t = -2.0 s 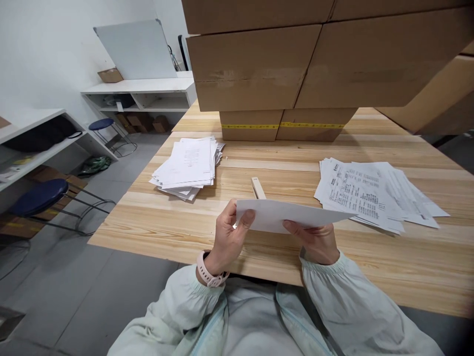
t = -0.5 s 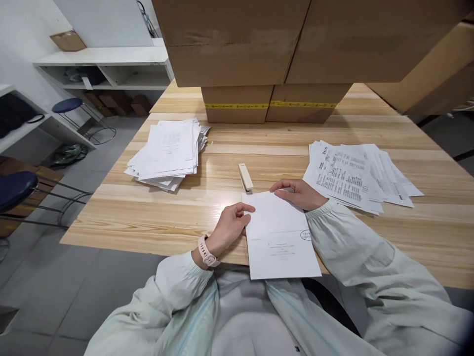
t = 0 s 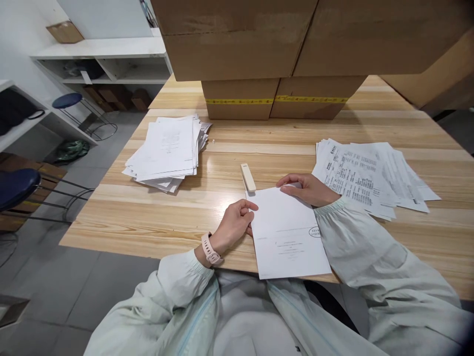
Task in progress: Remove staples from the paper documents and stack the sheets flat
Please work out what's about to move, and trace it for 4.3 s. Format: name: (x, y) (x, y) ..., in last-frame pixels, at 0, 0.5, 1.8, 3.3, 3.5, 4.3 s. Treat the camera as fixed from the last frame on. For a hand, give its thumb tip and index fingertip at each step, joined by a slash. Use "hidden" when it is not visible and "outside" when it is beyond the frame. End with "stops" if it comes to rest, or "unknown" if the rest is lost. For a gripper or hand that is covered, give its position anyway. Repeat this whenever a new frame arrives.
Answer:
white paper document with oval stamp: (287, 231) (284, 237) (281, 247) (359, 173) (349, 177) (349, 177)
left hand: (254, 215)/(258, 210) (253, 214)/(256, 208) (253, 213)/(252, 207) (204, 191)/(200, 179) (186, 174)/(184, 162) (168, 160)/(172, 163)
right hand: (280, 189)/(278, 188) (246, 160)/(243, 164) (230, 167)/(230, 170) (372, 181)/(386, 183) (398, 185)/(403, 172) (192, 169)/(189, 169)

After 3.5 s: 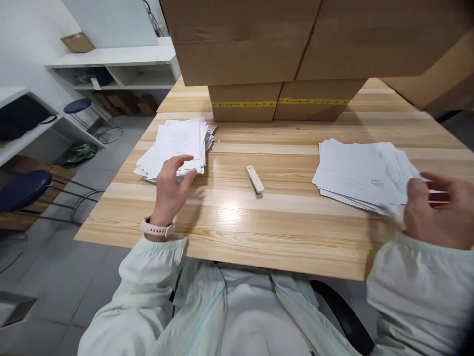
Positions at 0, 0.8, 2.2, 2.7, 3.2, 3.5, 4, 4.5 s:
white sheet with centered text: (180, 143) (175, 144) (171, 145) (173, 143) (184, 168) (226, 229) (236, 244) (236, 236)
white sheet with stamp and short text: hidden hidden hidden hidden hidden hidden (274, 260) (236, 187)
left hand: (195, 171)/(194, 160) (178, 158)/(181, 162) (185, 161)/(184, 161) (178, 161)/(179, 161) (207, 196)/(210, 192) (203, 232)/(201, 225) (216, 235)/(215, 226) (206, 231)/(196, 213)
right hand: (401, 181)/(405, 168) (200, 167)/(197, 168) (183, 152)/(187, 162) (190, 147)/(189, 160) (196, 171)/(197, 165) (254, 233)/(244, 227) (261, 239)/(267, 241) (266, 236)/(264, 242)

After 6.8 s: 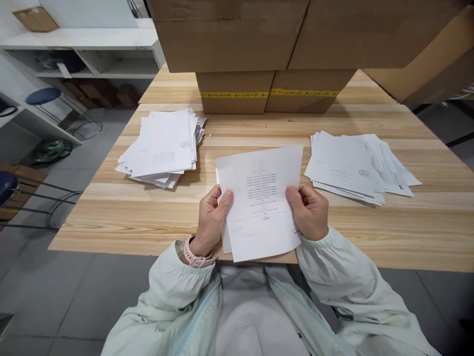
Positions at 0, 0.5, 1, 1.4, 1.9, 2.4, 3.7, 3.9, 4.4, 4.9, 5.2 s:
white sheet with centered text: (261, 201) (257, 202) (271, 192) (276, 212) (283, 216) (283, 233) (293, 223) (292, 220) (287, 220) (282, 232) (280, 234)
white sheet with stamp and short text: (226, 235) (257, 251) hidden hidden hidden hidden hidden hidden hidden hidden hidden
left hand: (231, 191)/(236, 184) (227, 189)/(232, 183) (242, 199)/(213, 158) (251, 212)/(246, 208) (259, 219)/(256, 210) (266, 216)/(273, 216) (258, 205)/(253, 197) (257, 205)/(253, 197) (255, 207)/(254, 201) (254, 207)/(250, 198) (253, 208)/(250, 199)
right hand: (289, 187)/(289, 200) (282, 192)/(279, 183) (277, 203)/(271, 200) (270, 216)/(275, 207) (271, 220)/(277, 208) (300, 222)/(292, 220) (300, 197)/(291, 195) (300, 195)/(291, 193) (319, 172)/(313, 163) (228, 153)/(225, 161) (227, 157)/(226, 164)

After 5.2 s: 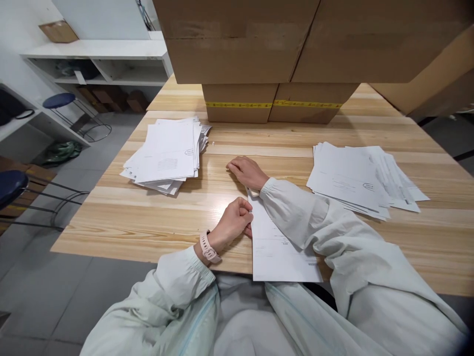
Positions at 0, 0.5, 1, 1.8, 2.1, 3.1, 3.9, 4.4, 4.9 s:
white sheet with centered text: (280, 247) (281, 249) (280, 248) (306, 237) (358, 170) (350, 181) stops
white sheet with stamp and text block: (167, 149) (167, 149) (167, 149) (167, 149) (167, 149) (169, 148) (168, 148) (168, 148) (196, 180)
left hand: (253, 218)/(251, 209) (253, 219)/(252, 210) (255, 220)/(254, 212) (262, 234)/(265, 232) (218, 211)/(218, 202) (165, 167)/(165, 166) (185, 179)/(181, 167) (175, 172)/(176, 168) (199, 224)/(209, 221)
right hand: (229, 165)/(228, 172) (229, 167)/(228, 172) (231, 163)/(229, 165) (325, 239)/(321, 249) (367, 178)/(369, 189) (195, 172)/(193, 172) (190, 171)/(192, 169) (188, 170)/(191, 168) (208, 156)/(200, 177)

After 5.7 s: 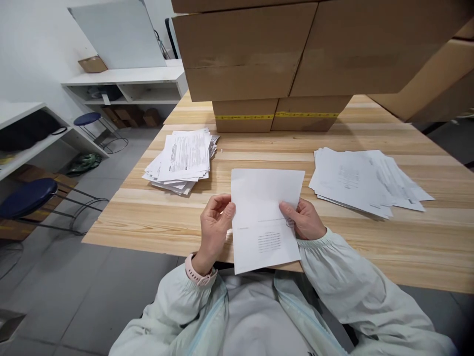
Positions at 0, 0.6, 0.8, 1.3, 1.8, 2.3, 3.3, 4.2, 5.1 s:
white sheet with stamp and text block: (265, 218) (272, 206) (297, 190) (390, 211) (272, 211) (268, 220) (278, 224) (278, 229) (281, 219)
white sheet with printed lines: hidden (230, 208) (238, 211) (246, 211) (232, 220) (227, 193) hidden hidden hidden
left hand: (234, 203)/(232, 200) (227, 202)/(220, 207) (220, 201)/(213, 205) (223, 202)/(215, 204) (233, 206)/(224, 209) (235, 208)/(239, 203) (261, 219)/(259, 217) (265, 222)/(264, 221) (258, 209)/(255, 207)
right hand: (280, 203)/(275, 199) (294, 192)/(289, 203) (324, 183)/(315, 188) (329, 185)/(320, 203) (295, 195)/(296, 209) (283, 200)/(291, 201) (283, 218)/(293, 215) (287, 225)/(294, 225) (282, 215)/(289, 213)

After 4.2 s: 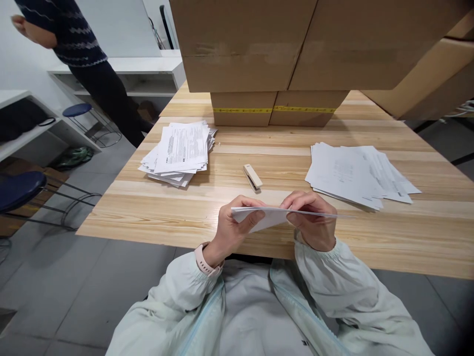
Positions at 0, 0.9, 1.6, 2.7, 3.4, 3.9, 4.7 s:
white sheet with stamp and text block: (276, 216) (279, 207) (255, 232) (296, 174) (271, 208) (256, 199) (293, 241)
left hand: (263, 210)/(262, 210) (256, 197)/(253, 196) (213, 170)/(236, 155) (234, 201)/(231, 203) (239, 206)/(239, 203) (233, 206)/(234, 204) (263, 222)/(264, 215)
right hand: (284, 213)/(291, 213) (279, 204)/(286, 203) (268, 205)/(257, 207) (303, 191)/(304, 187) (290, 213)/(291, 211) (290, 203)/(291, 208) (283, 199)/(289, 202)

